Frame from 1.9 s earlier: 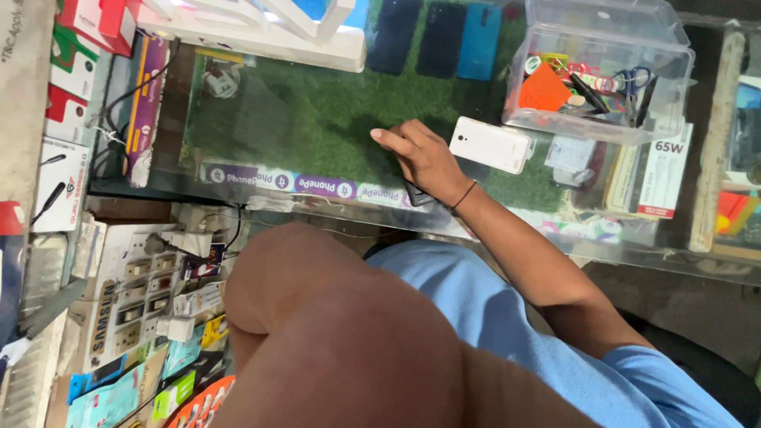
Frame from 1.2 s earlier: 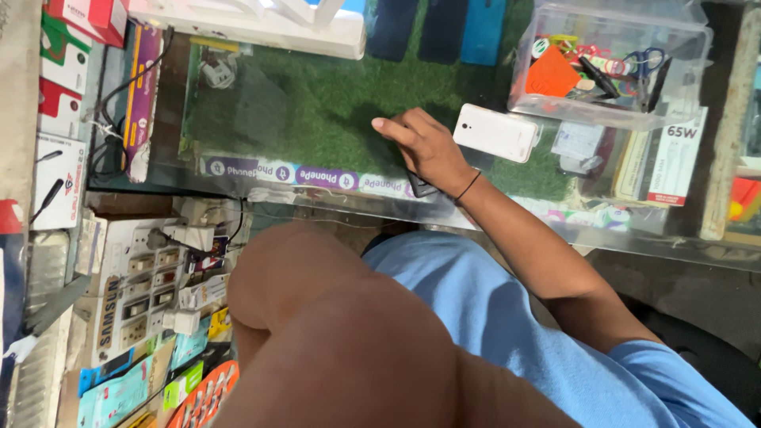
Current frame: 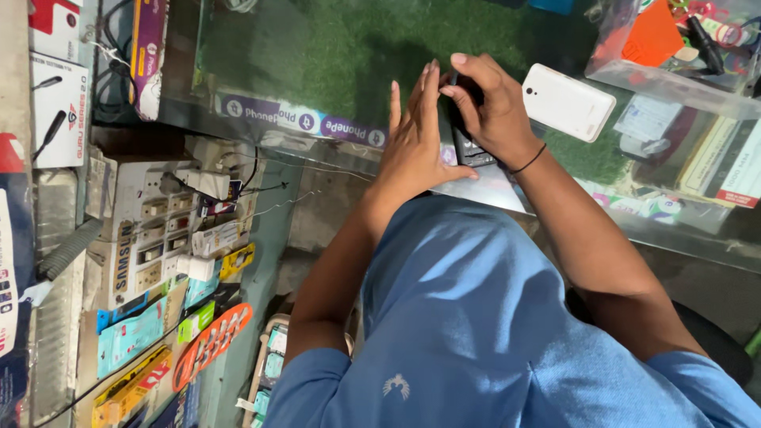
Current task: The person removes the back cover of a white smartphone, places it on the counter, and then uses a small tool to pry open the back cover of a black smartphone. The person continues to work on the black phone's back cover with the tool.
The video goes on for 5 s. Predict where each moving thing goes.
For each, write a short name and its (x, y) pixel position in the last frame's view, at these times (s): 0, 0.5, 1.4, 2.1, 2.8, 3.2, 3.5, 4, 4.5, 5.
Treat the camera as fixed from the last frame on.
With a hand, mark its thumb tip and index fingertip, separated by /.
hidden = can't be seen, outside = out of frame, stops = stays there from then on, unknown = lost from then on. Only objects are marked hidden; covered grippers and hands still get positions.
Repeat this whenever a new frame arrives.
white phone back cover: (568, 102) (568, 102) (568, 102) (568, 102) (568, 102) (568, 102) (568, 102) (552, 102) (530, 79) (497, 79)
black smartphone: (470, 131) (472, 126) (472, 124) (472, 124) (471, 124) (470, 124) (470, 124) (470, 124) (462, 126) (429, 137)
small blue screwdriver: (453, 78) (451, 71) (454, 59) (455, 56) (457, 51) (465, 49) (485, 50) (561, 84) (512, 99) (535, 81)
left hand: (476, 178)/(430, 70) (478, 177)/(423, 66) (478, 175)/(421, 63) (475, 174)/(420, 62) (475, 174)/(420, 63) (475, 174)/(421, 64) (468, 143)/(431, 72) (443, 100)/(442, 91) (464, 131)/(447, 79) (433, 141)/(408, 89)
right hand: (444, 89)/(458, 56) (449, 85)/(455, 52) (448, 72)/(458, 33) (449, 70)/(458, 32) (454, 67)/(464, 27) (460, 59)/(480, 26) (488, 47)/(516, 23) (533, 122)/(566, 74) (525, 111)/(523, 95) (516, 94)/(509, 70)

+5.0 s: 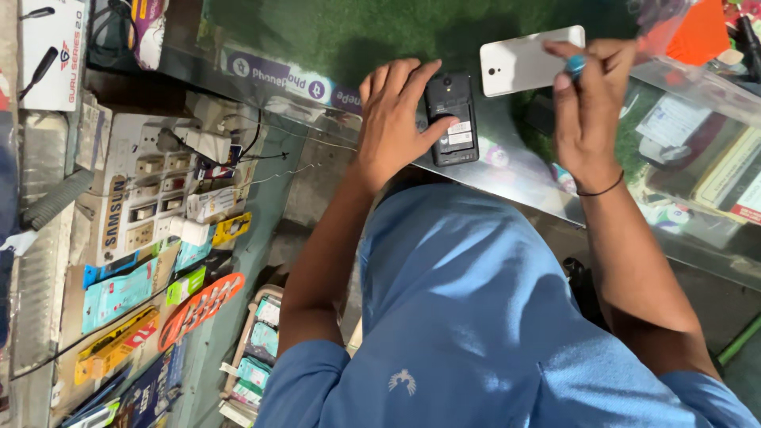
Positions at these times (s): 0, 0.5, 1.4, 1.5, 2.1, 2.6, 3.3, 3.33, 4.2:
small blue screwdriver: (574, 68) (494, 46) (444, 66) (438, 66) (428, 73) hidden hidden hidden hidden
left hand: (454, 122)/(435, 63) (454, 114)/(429, 72) (447, 111)/(424, 73) (447, 110)/(423, 74) (447, 108)/(423, 73) (442, 109)/(421, 70) (443, 105)/(423, 67) stops
right hand: (552, 79)/(548, 52) (470, 61)/(528, 18) (438, 71)/(453, 43) (433, 70)/(443, 44) (426, 83)/(430, 58) (425, 101)/(409, 82) (424, 75)/(419, 51) (426, 73)/(420, 48) (430, 69)/(430, 32)

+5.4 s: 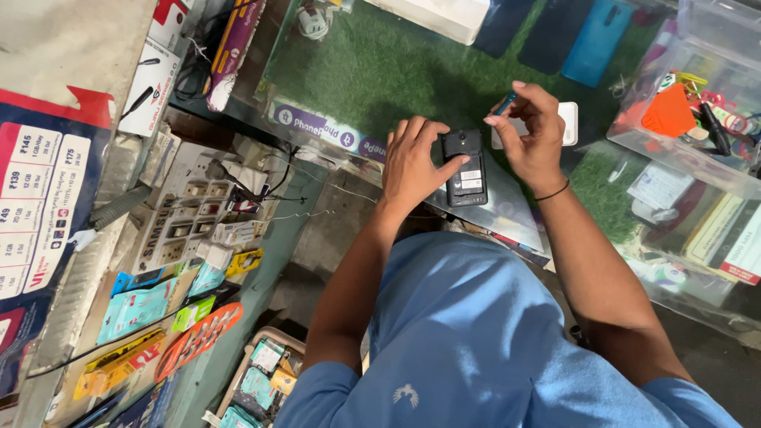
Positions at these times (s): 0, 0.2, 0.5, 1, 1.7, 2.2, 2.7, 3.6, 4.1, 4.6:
black smartphone: (465, 168) (464, 169) (462, 169) (456, 140) stops
small blue screwdriver: (503, 107) (492, 117) (488, 119) (481, 82) stops
left hand: (465, 160)/(446, 132) (465, 159)/(445, 132) (462, 157)/(445, 129) (458, 129)/(439, 103) stops
right hand: (488, 118)/(518, 85) (483, 124)/(503, 99) (485, 125)/(494, 104) (473, 89)/(485, 61) (470, 93)/(483, 59) (473, 88)/(490, 52) (479, 87)/(490, 54) (474, 82)/(487, 52) stops

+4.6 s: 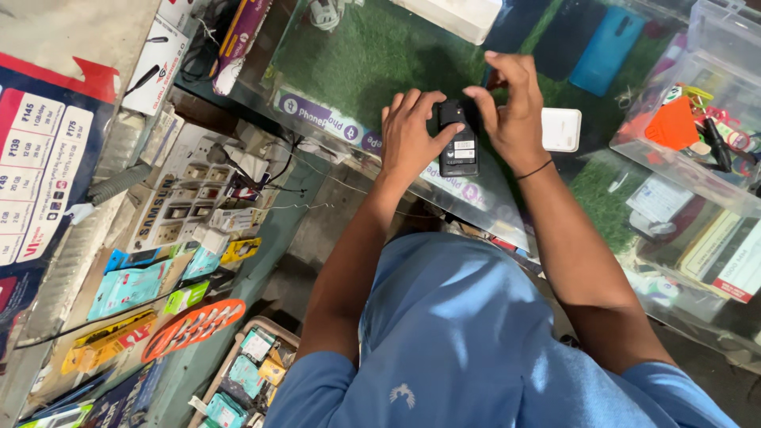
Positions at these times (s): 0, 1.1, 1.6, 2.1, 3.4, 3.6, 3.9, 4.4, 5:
left hand: (460, 128)/(444, 100) (459, 129)/(443, 100) (457, 129)/(442, 101) (456, 130)/(441, 101) outside outside outside outside outside
right hand: (475, 85)/(492, 54) (476, 87)/(490, 54) (471, 92)/(476, 58) (476, 92)/(490, 55) stops

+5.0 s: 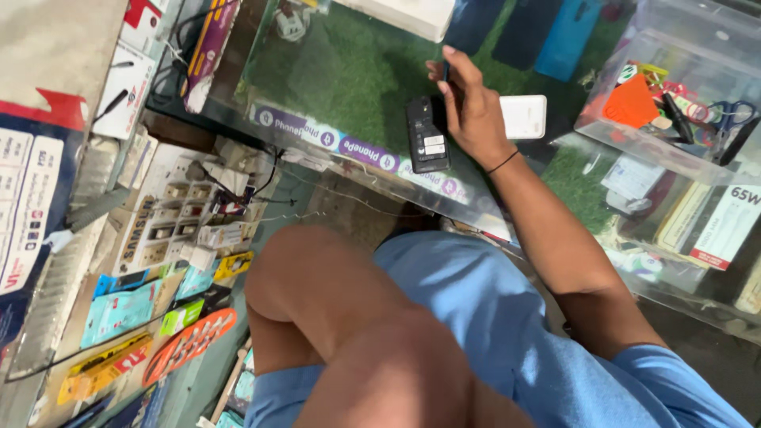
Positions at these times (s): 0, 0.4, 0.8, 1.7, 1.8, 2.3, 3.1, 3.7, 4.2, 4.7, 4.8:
small blue screwdriver: (446, 73) (446, 73) (448, 72) (430, 98) (429, 97) (428, 105) (427, 107) (426, 107) (429, 104) stops
left hand: outside (309, 426)/(265, 404) (413, 122)/(385, 75) (429, 179)/(398, 84) stops
right hand: (443, 84)/(451, 48) (442, 86)/(450, 50) (447, 83)/(452, 54) (423, 112)/(439, 75) (423, 112)/(439, 74) (424, 116)/(438, 85) (423, 116)/(437, 88) (418, 117)/(435, 88) (422, 115)/(441, 87) (424, 116)/(442, 88) (427, 113)/(449, 84)

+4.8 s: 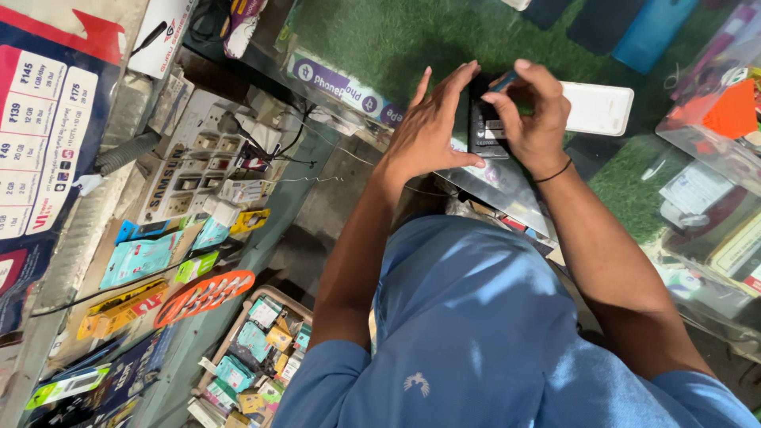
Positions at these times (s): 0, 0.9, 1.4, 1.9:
small blue screwdriver: (503, 83) (529, 82) (513, 84) (483, 84)
left hand: (480, 167)/(468, 64) (482, 166)/(474, 78) (480, 165)/(471, 75) (480, 165)/(465, 70)
right hand: (491, 94)/(528, 64) (509, 95)/(567, 66) (494, 97)/(540, 73) (476, 93)/(499, 71)

